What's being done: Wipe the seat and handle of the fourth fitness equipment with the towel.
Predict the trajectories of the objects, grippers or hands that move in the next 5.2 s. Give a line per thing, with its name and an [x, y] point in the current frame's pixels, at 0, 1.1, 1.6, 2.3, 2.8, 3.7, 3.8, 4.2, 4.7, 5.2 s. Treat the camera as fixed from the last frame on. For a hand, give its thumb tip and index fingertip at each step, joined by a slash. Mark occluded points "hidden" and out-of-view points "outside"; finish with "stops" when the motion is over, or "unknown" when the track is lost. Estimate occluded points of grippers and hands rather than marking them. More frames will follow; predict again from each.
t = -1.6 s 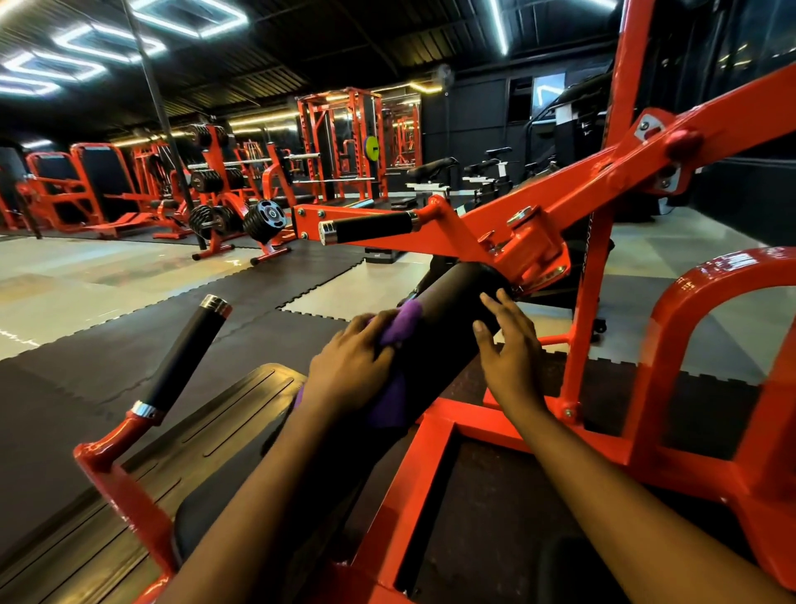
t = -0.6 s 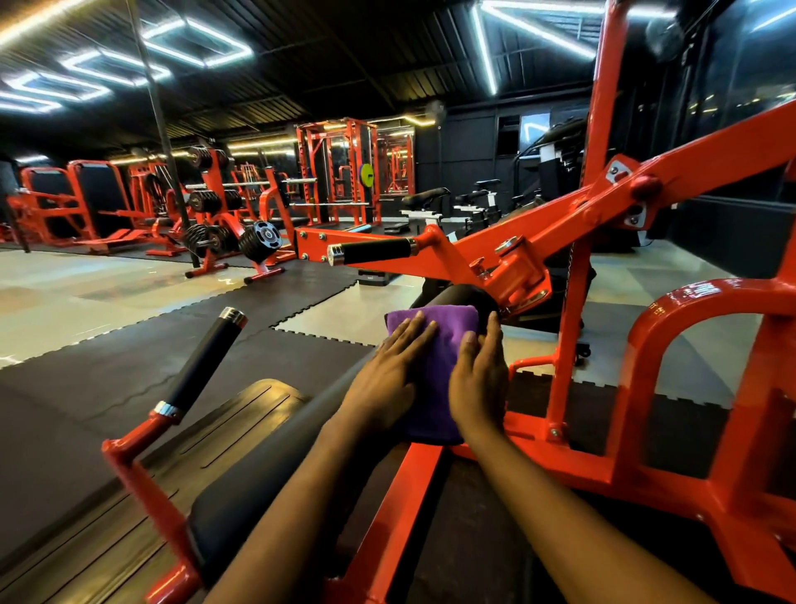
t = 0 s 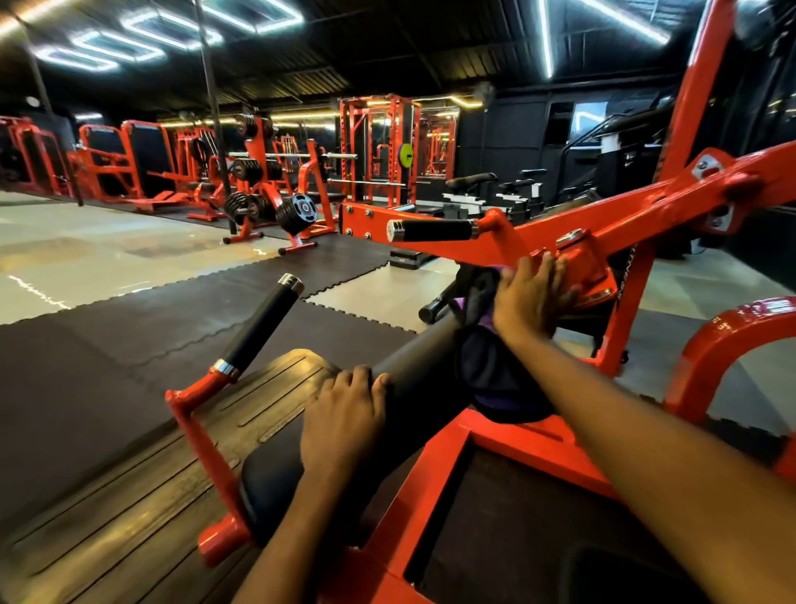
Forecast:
purple and black towel: [495, 342] [501, 305] [441, 349] [375, 396] [504, 297] [354, 417] [396, 385] [530, 261] [455, 348] [373, 408]
left hand: [383, 377]/[370, 377] [402, 410]/[374, 378] [263, 485]/[253, 458] [270, 465]/[259, 440] [295, 466]/[280, 447] [248, 475]/[236, 443] [273, 455]/[264, 436] [292, 461]/[277, 446] [245, 502]/[245, 467] [266, 472]/[265, 438]
right hand: [507, 277]/[518, 280] [488, 302]/[487, 270] [398, 369]/[394, 359] [361, 401]/[358, 380] [481, 303]/[466, 287] [348, 424]/[334, 393] [403, 392]/[390, 359] [511, 278]/[505, 258] [413, 382]/[400, 356] [356, 435]/[334, 401]

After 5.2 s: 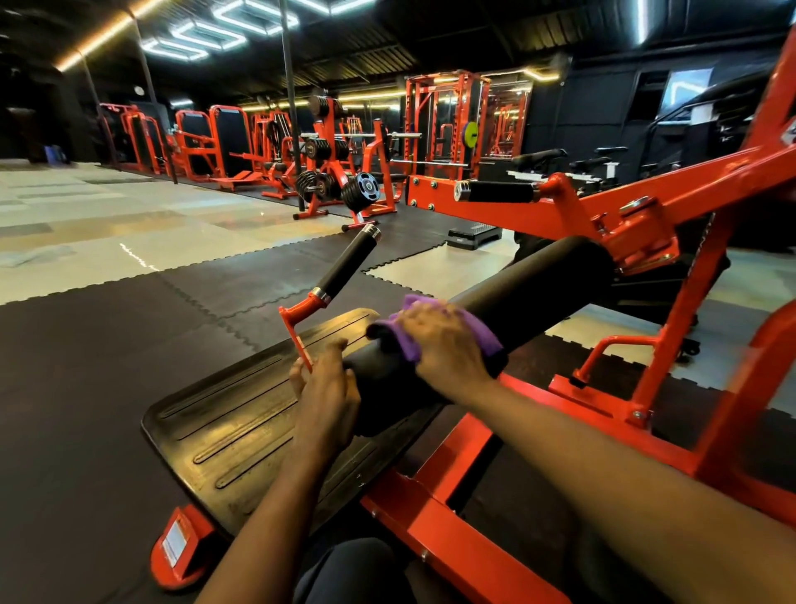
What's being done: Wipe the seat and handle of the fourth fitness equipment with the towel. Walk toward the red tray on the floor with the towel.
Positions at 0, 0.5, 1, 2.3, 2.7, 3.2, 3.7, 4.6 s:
purple and black towel: [435, 334] [570, 237] [419, 350] hidden hidden hidden hidden hidden
left hand: [353, 368]/[351, 347] [374, 390]/[364, 366] [335, 380]/[321, 357] unknown
right hand: [421, 353]/[404, 326] [547, 258]/[533, 238] [382, 371]/[369, 349] unknown

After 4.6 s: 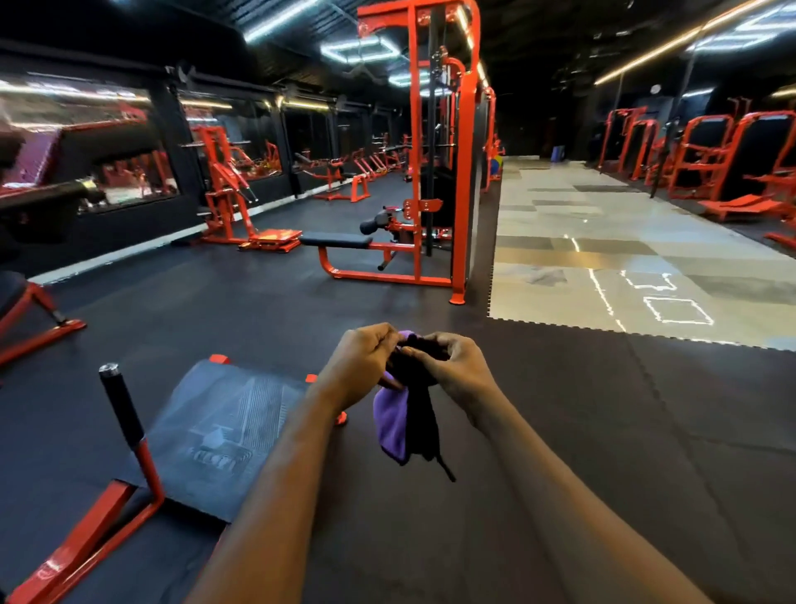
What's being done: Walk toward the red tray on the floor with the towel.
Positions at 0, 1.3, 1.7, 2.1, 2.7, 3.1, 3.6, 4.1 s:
purple and black towel: [408, 399] [362, 233] [328, 221] [293, 207] [267, 195] [257, 190] [264, 182] [273, 178]
left hand: [390, 336]/[399, 353] [340, 211]/[341, 211] [308, 204]/[308, 203] [276, 193]/[276, 193] [253, 182]/[253, 183] [247, 179]/[246, 179] [255, 174]/[256, 174] [266, 170]/[267, 170]
right hand: [402, 352]/[410, 353] [371, 212]/[369, 214] [334, 203]/[333, 203] [299, 194]/[298, 195] [273, 185]/[271, 186] [264, 181]/[263, 181] [271, 177]/[270, 177] [280, 172]/[280, 172]

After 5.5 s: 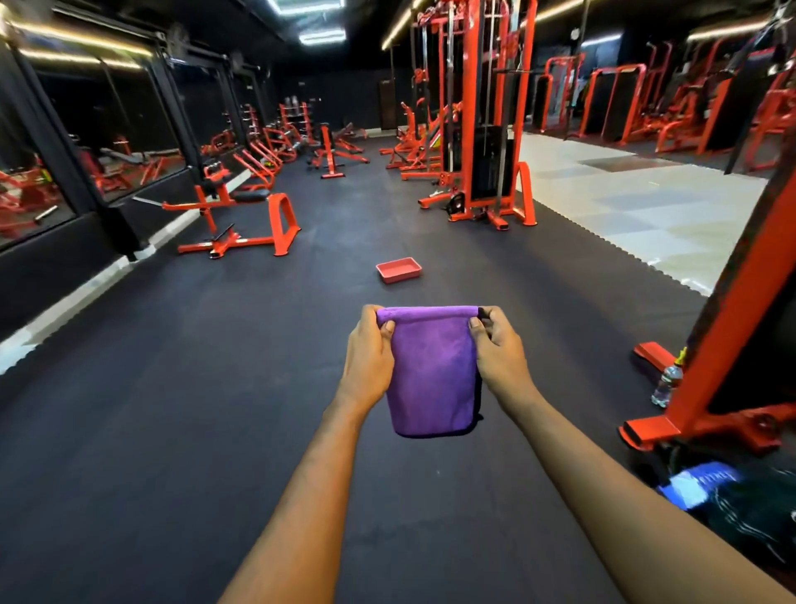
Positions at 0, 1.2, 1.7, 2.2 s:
purple and black towel: [433, 370] [414, 195] [410, 176] [400, 167]
left hand: [386, 317]/[390, 317] [398, 178]/[400, 178] [397, 164]/[398, 165] [390, 159]/[390, 159]
right hand: [474, 315]/[465, 315] [428, 179]/[425, 181] [420, 164]/[419, 166] [409, 159]/[407, 160]

